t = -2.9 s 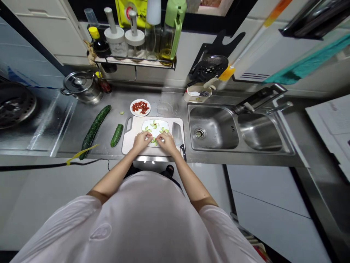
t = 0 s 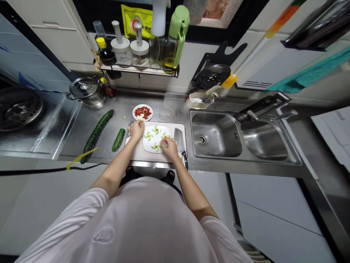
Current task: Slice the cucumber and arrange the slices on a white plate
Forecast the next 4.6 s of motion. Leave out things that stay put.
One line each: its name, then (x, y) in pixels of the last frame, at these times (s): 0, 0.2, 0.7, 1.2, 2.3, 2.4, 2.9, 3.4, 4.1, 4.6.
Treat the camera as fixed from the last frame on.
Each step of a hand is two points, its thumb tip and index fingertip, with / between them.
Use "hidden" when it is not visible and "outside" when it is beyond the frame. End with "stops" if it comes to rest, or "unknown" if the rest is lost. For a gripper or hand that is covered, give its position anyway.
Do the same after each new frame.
left hand: (142, 124)/(143, 123) (139, 119)/(141, 118) (142, 116)/(143, 117) (141, 116)/(142, 117) (154, 120)/(154, 121) (155, 122)/(155, 124) (158, 126)/(157, 129) (157, 126)/(156, 125) (154, 126)/(154, 127) (148, 126)/(149, 127)
right hand: (163, 142)/(162, 143) (163, 142)/(162, 143) (166, 141)/(165, 143) (166, 142)/(165, 143) (165, 126)/(164, 126) (164, 124)/(161, 124) (159, 126)/(157, 127) (159, 124)/(158, 126) (157, 127)/(155, 128) (155, 128)/(154, 130)

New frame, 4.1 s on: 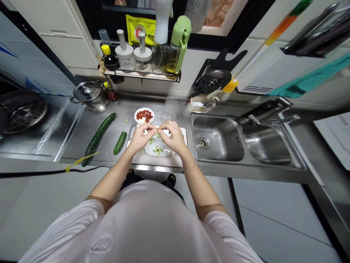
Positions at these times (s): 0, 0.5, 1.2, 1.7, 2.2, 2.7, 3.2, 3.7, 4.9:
small red chili pieces: (157, 128) (154, 131) (151, 139) stops
left hand: (157, 130)/(157, 131) (150, 129)/(151, 131) (145, 136)/(144, 133) stops
right hand: (159, 131)/(158, 132) (157, 132)/(156, 134) (153, 139)/(152, 139) (152, 139)/(152, 140) (152, 139)/(152, 140) (151, 139)/(152, 140) (153, 138)/(153, 138) (152, 138)/(153, 139) (156, 136)/(156, 136)

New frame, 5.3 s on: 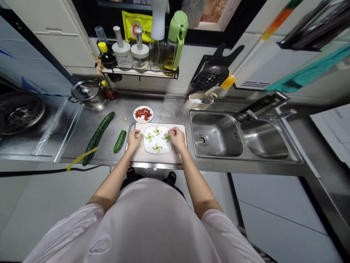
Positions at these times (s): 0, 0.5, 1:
left hand: (142, 135)/(139, 132) (145, 145)/(143, 142) (147, 147)/(144, 143)
right hand: (170, 131)/(169, 132) (170, 148)/(172, 146) (170, 149)/(171, 145)

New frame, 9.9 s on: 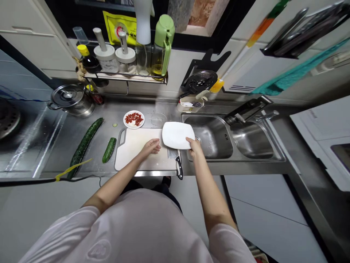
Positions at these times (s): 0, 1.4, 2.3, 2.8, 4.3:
empty white square plate: (178, 135) (159, 120) stops
short cucumber piece: (109, 150) (109, 150) (109, 150) (109, 150) (117, 145)
left hand: (159, 142)/(159, 141) (150, 127)/(148, 125) (148, 128)/(146, 125) (149, 127)/(145, 125) (120, 148)/(116, 141)
right hand: (185, 139)/(187, 135) (167, 126)/(169, 122) (166, 125)/(171, 123) (167, 126)/(172, 123) (174, 158)/(178, 153)

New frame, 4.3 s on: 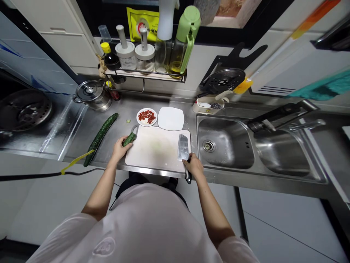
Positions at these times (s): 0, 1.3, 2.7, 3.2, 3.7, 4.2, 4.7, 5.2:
short cucumber piece: (129, 140) (145, 145) stops
black-handled kitchen knife: (184, 153) (161, 144) (157, 150) (155, 146) (151, 138) (153, 143) (152, 140) (151, 138)
left hand: (131, 144)/(128, 137) (146, 147)/(149, 142) stops
right hand: (184, 160)/(189, 156) (164, 153)/(165, 152) (162, 159)/(161, 157) (160, 155)/(159, 153) (157, 149)/(156, 147) (159, 152)/(158, 150) (158, 150)/(156, 148) (157, 148)/(155, 146)

